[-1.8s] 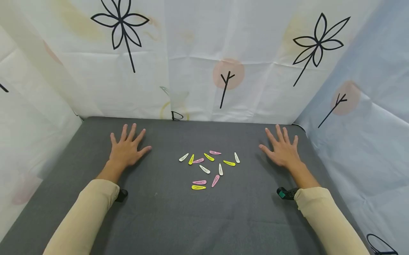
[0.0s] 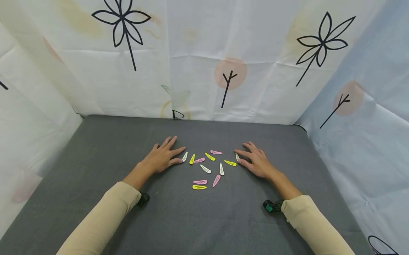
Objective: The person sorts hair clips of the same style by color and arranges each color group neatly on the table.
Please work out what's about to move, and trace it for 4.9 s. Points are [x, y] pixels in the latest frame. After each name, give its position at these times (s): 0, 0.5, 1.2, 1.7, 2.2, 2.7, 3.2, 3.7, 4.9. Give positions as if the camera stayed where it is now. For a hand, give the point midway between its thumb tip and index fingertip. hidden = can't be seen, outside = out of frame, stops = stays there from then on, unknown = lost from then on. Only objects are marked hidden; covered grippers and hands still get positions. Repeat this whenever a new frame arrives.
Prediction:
white hair clip: [185, 157] [185, 157] [185, 158] [177, 158] [156, 161] [150, 162] stops
left hand: [182, 154] [183, 156] [185, 157] [177, 157] [156, 160] [150, 161] [149, 160] [150, 160] [203, 174]

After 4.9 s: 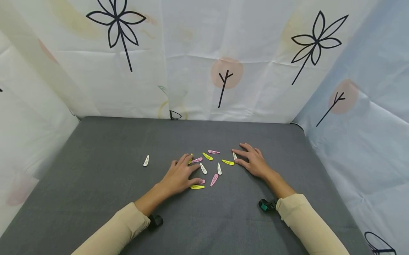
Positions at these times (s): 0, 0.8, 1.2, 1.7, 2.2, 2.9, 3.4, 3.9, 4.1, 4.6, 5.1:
white hair clip: [203, 169] [204, 169] [204, 168] [200, 169] [169, 159] [152, 160] stops
left hand: [201, 173] [203, 169] [204, 169] [200, 169] [167, 159] [151, 161] stops

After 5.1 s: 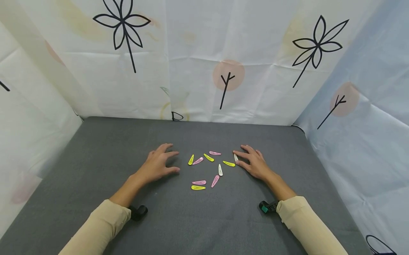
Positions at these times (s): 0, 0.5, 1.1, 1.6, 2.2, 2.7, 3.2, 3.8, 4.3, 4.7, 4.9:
white hair clip: [220, 170] [220, 170] [220, 170] [220, 171] [200, 169] [170, 163] [163, 163] stops
left hand: [178, 163] [216, 170] [221, 171] [221, 172] [200, 170] [169, 164] [162, 164] stops

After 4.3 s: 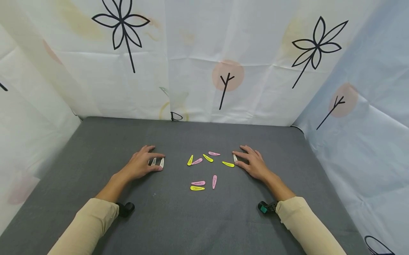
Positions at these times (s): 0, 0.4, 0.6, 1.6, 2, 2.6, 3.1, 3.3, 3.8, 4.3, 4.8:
white hair clip: [235, 159] [235, 159] [236, 160] [212, 154] [185, 160] [169, 163] stops
right hand: [234, 158] [235, 159] [235, 160] [209, 155] [183, 161] [166, 163] [166, 163] [167, 163] [189, 160] [228, 158] [232, 161]

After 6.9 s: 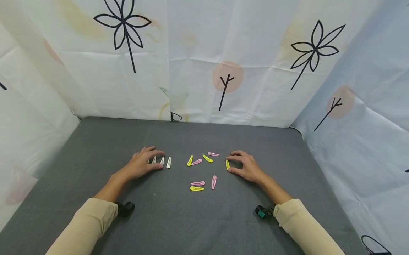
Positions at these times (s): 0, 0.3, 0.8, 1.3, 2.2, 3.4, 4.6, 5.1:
yellow hair clip: [190, 161] [190, 161] [190, 161] [190, 160] [151, 170] [141, 179] stops
left hand: [162, 161] [171, 159] [188, 161] [190, 162] [150, 172] [141, 180] [142, 179] [167, 186]

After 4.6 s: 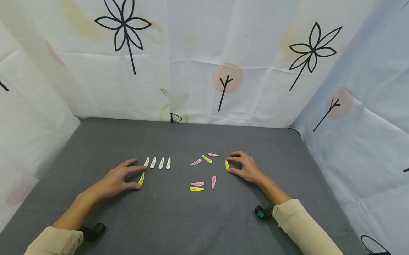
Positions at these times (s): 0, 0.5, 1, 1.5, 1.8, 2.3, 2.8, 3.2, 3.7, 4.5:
yellow hair clip: [196, 189] [196, 189] [196, 189] [196, 189] [196, 188] [197, 188] [197, 188] [197, 188] [194, 187] [157, 179]
left hand: [142, 179] [167, 186] [185, 196] [189, 197] [191, 198] [194, 192] [196, 190] [197, 190] [194, 189] [156, 180]

